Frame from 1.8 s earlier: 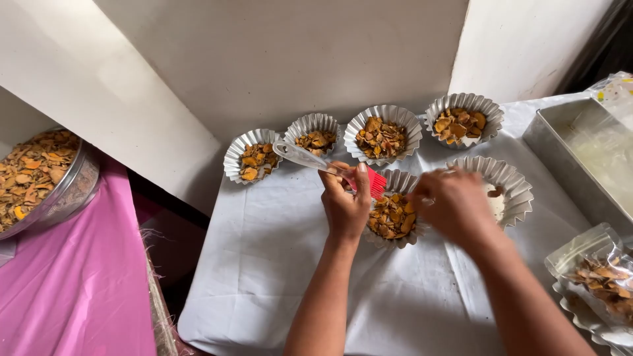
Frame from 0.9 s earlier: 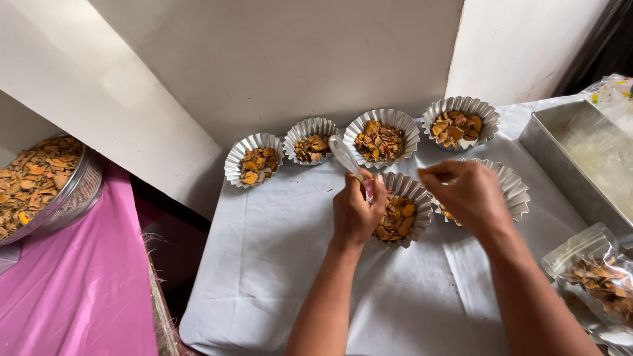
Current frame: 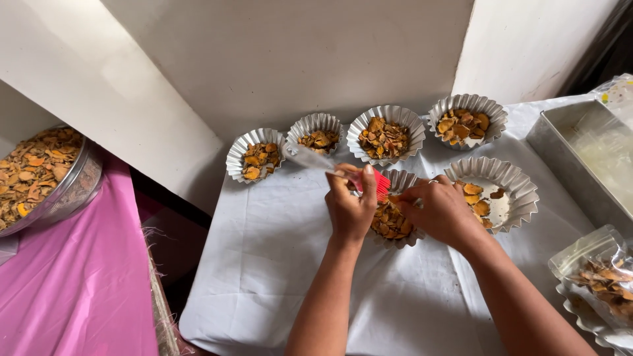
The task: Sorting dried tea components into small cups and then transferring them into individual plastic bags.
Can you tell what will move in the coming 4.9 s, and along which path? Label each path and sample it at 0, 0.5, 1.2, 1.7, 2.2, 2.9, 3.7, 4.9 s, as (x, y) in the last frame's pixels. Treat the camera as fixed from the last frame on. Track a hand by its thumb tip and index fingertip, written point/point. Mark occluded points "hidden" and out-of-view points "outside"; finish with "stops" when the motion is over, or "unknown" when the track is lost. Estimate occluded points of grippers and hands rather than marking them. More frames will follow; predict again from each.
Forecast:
red silicone brush with clear handle: (338, 169) (359, 174) (349, 167) (340, 173) (347, 168) (349, 168) (328, 168) (337, 172)
dried orange slice: (395, 200) (420, 167) hidden hidden hidden hidden hidden hidden
left hand: (368, 169)/(356, 171) (388, 177)/(376, 180) (374, 171)/(361, 170) (381, 172)/(365, 172) (372, 171)/(362, 172) (376, 172)/(365, 174) (358, 166)/(343, 168) (366, 171)/(355, 174)
right hand: (402, 207)/(402, 205) (423, 175)/(422, 174) (398, 230)/(405, 226) (413, 186)/(410, 173) (462, 162)/(466, 146) (477, 222)/(476, 211) (400, 199)/(393, 195) (447, 195)/(465, 206)

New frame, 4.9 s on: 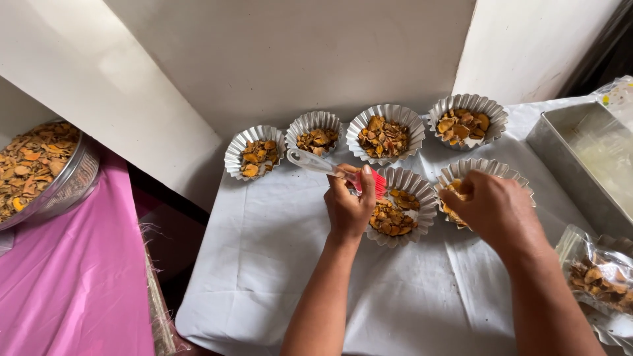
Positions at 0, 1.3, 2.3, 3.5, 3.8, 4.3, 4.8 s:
left hand: (366, 170)/(355, 174) (363, 169)/(352, 170) (374, 170)/(358, 172) (365, 166)/(351, 168) (360, 166)/(345, 169) (361, 165)/(348, 169) (355, 163)/(341, 165)
right hand: (446, 196)/(465, 207) (459, 203)/(474, 219) (406, 184)/(406, 186) (391, 215)/(394, 209) (397, 192)/(394, 187) (464, 194)/(464, 183) (379, 210)/(382, 206)

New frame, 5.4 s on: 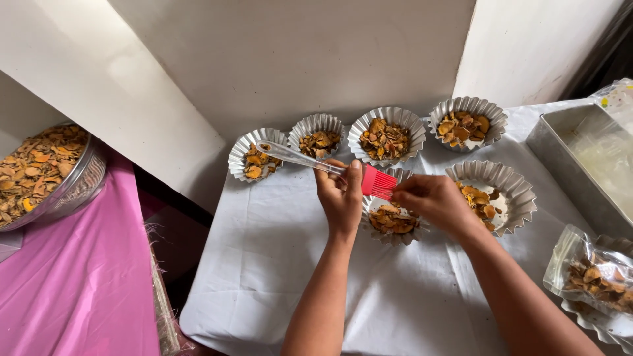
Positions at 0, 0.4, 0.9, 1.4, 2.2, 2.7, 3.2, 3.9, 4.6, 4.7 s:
red silicone brush with clear handle: (327, 167) (332, 166) (329, 166) (323, 169) (338, 168) (331, 167) (340, 169) (336, 168) (346, 169) (340, 166)
left hand: (356, 163)/(341, 166) (361, 166)/(349, 169) (358, 165)/(344, 167) (355, 164)/(341, 168) (365, 168)/(352, 170) (361, 166)/(346, 168) (367, 169)/(355, 172) (365, 167)/(352, 170) (373, 168)/(360, 169) (367, 169)/(356, 170)
right hand: (396, 199)/(393, 194) (448, 183)/(446, 180) (387, 210)/(387, 208) (394, 202)/(389, 197) (411, 205)/(409, 195) (388, 221)/(394, 216) (408, 204)/(408, 192) (401, 228)/(401, 224) (403, 189)/(401, 180) (411, 187)/(409, 176)

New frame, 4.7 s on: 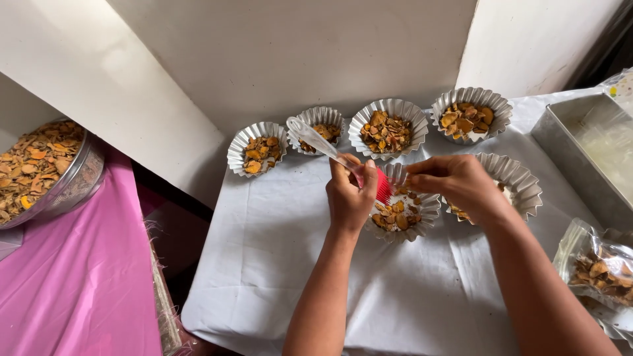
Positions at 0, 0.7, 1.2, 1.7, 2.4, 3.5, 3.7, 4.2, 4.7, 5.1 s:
red silicone brush with clear handle: (340, 160) (328, 156) (324, 160) (322, 163) (315, 160) (322, 164) (339, 163) (393, 170) (371, 159) (325, 154)
dried orange slice: hidden hidden (395, 194) (409, 177) hidden hidden hidden hidden hidden hidden
left hand: (368, 164)/(356, 165) (357, 158)/(344, 161) (357, 158)/(343, 161) (356, 158)/(341, 164) (348, 156)/(334, 161) (355, 159)/(340, 163) (374, 163)/(358, 166) (408, 189)/(398, 181) (394, 171)/(379, 165) (354, 155)/(339, 157)
right hand: (412, 182)/(411, 170) (403, 220)/(398, 212) (397, 204)/(395, 192) (410, 182)/(408, 172) (386, 217)/(384, 200) (401, 181)/(402, 176) (401, 180)/(400, 174) (451, 180)/(450, 166) (447, 174)/(437, 165) (383, 216)/(385, 199)

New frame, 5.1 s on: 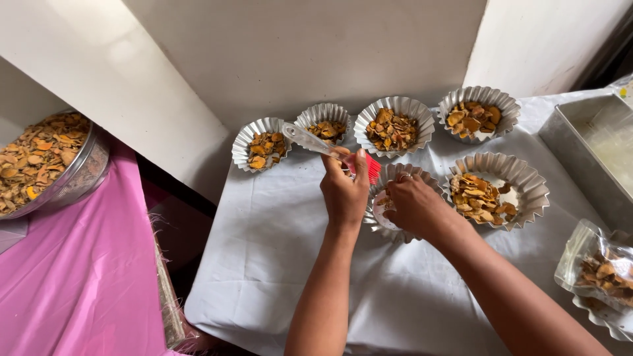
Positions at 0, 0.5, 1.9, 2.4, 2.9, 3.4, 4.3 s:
red silicone brush with clear handle: (331, 151) (337, 151) (379, 161) (389, 164) (386, 168) (330, 153) (330, 152)
left hand: (361, 153)/(345, 154) (363, 154)/(349, 154) (405, 176)/(392, 168) (406, 174)/(392, 167) (408, 185)/(392, 176) (363, 151)/(345, 155) (363, 151)/(345, 155)
right hand: (387, 214)/(390, 197) (396, 202)/(398, 199) (471, 168)/(466, 171) (454, 175)/(444, 166) (452, 175)/(444, 167) (397, 195)/(398, 186) (385, 209)/(388, 209)

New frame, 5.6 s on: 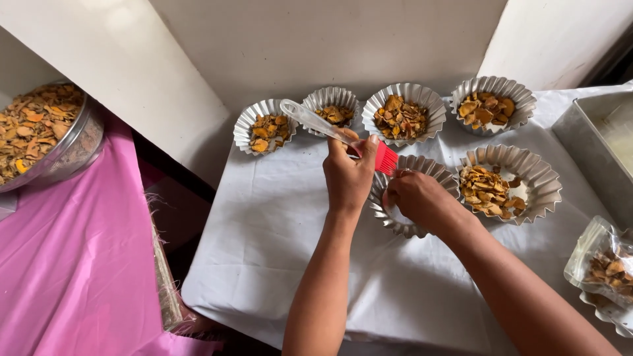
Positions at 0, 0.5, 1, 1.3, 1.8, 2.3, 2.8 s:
red silicone brush with clear handle: (339, 135) (347, 140) (346, 138) (308, 138) (334, 99) (348, 111) (355, 107)
left hand: (372, 137)/(354, 140) (381, 135)/(359, 138) (377, 139)/(360, 138) (333, 129)/(324, 126) (332, 106)/(341, 97) (340, 115)/(344, 111) (384, 172)/(371, 154)
right hand: (396, 197)/(394, 198) (416, 171)/(417, 170) (489, 171)/(473, 167) (463, 177)/(442, 154) (418, 204)/(413, 183) (417, 205)/(413, 187) (416, 202)/(421, 189)

